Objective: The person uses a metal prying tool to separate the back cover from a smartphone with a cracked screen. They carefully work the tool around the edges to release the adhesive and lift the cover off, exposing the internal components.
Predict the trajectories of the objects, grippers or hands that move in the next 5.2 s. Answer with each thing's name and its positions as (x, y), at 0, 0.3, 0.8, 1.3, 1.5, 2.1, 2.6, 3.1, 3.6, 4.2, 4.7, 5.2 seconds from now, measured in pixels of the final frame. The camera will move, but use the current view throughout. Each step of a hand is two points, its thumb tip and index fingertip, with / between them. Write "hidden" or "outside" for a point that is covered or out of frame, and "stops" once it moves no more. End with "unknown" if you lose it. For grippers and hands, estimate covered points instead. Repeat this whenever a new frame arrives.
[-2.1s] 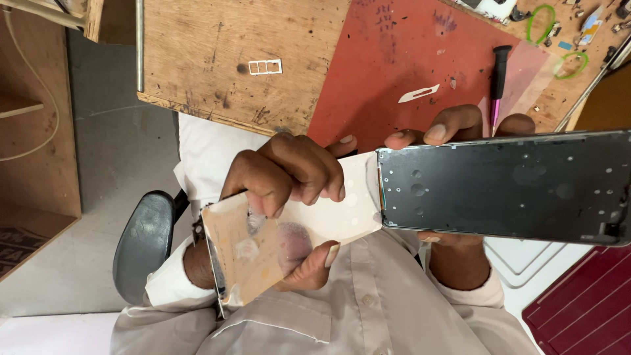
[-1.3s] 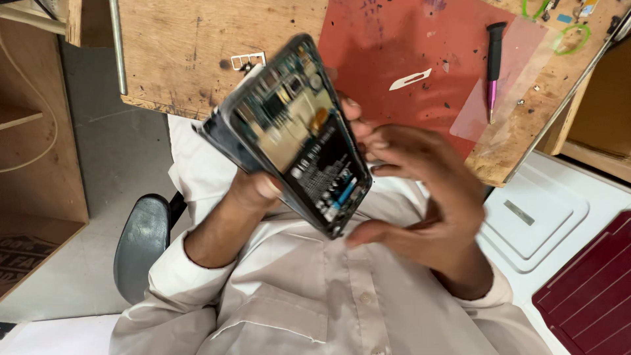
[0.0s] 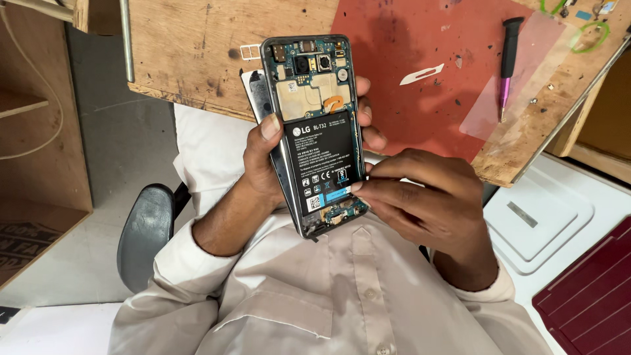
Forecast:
opened LG smartphone body: (315, 136) (317, 138) (327, 153) (327, 160) (325, 159) (315, 148) (334, 152) (350, 154) (343, 150) (344, 143) (349, 147) (351, 148)
loose phone display panel: (274, 148) (276, 150) (283, 166) (281, 167) (280, 167) (270, 160) (290, 162) (307, 154) (303, 157) (303, 155) (310, 162) (313, 163)
left hand: (273, 121)/(359, 89) (277, 129)/(363, 93) (286, 152)/(374, 111) (286, 163)/(379, 117) (285, 165)/(380, 116) (269, 157)/(371, 102) (298, 164)/(374, 111) (319, 167)/(374, 113) (312, 156)/(368, 106) (312, 137)/(375, 103) (317, 139)/(379, 104) (320, 138)/(383, 106)
right hand: (358, 192)/(360, 180) (357, 214)/(367, 177) (358, 212)/(369, 194) (357, 222)/(366, 203) (357, 224)/(367, 203) (396, 217)/(412, 203) (357, 246)/(344, 236) (356, 232)/(347, 221) (374, 227)/(380, 226) (390, 215)/(395, 210) (403, 216)/(407, 209) (403, 218)/(406, 213)

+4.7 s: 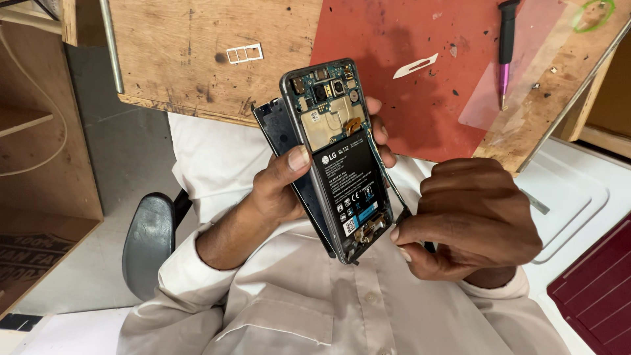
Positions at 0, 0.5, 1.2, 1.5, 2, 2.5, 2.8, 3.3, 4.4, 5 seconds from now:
opened LG smartphone body: (338, 158) (341, 160) (342, 163) (344, 163) (343, 164) (332, 166) (331, 169) (338, 172) (339, 181) (342, 188)
loose phone display panel: (300, 176) (302, 176) (303, 179) (304, 178) (302, 180) (294, 182) (291, 184) (296, 188) (303, 187) (305, 193)
left hand: (302, 154)/(371, 109) (305, 153)/(375, 112) (307, 155)/(378, 115) (307, 155)/(378, 116) (305, 158)/(378, 116) (289, 184)/(377, 116) (287, 193)/(378, 122) (298, 198)/(381, 126) (296, 208)/(385, 137) (295, 219)/(391, 142)
right hand: (396, 228)/(401, 221) (397, 230)/(399, 226) (404, 235)/(405, 229) (407, 237)/(407, 229) (407, 236)/(406, 231) (372, 250)/(380, 242) (372, 255)/(379, 244) (381, 255)/(388, 250) (381, 267)/(383, 257) (377, 269)/(369, 257)

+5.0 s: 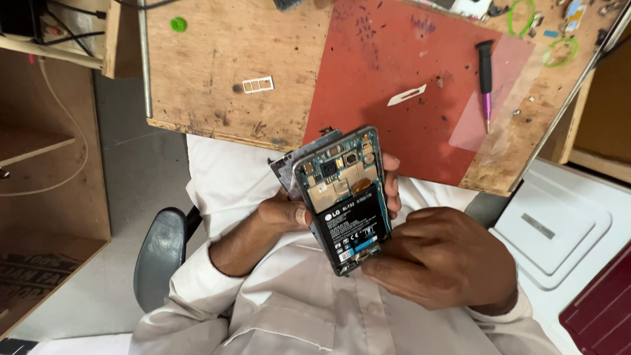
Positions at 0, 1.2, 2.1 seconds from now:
opened LG smartphone body: (344, 199) (323, 199) (309, 189)
loose phone display panel: (312, 202) (288, 214) (279, 205)
left hand: (303, 221)/(386, 160) (268, 210)/(371, 153) (253, 187)/(353, 133)
right hand: (377, 275)/(369, 263) (371, 281)/(385, 248) (369, 272)/(383, 232)

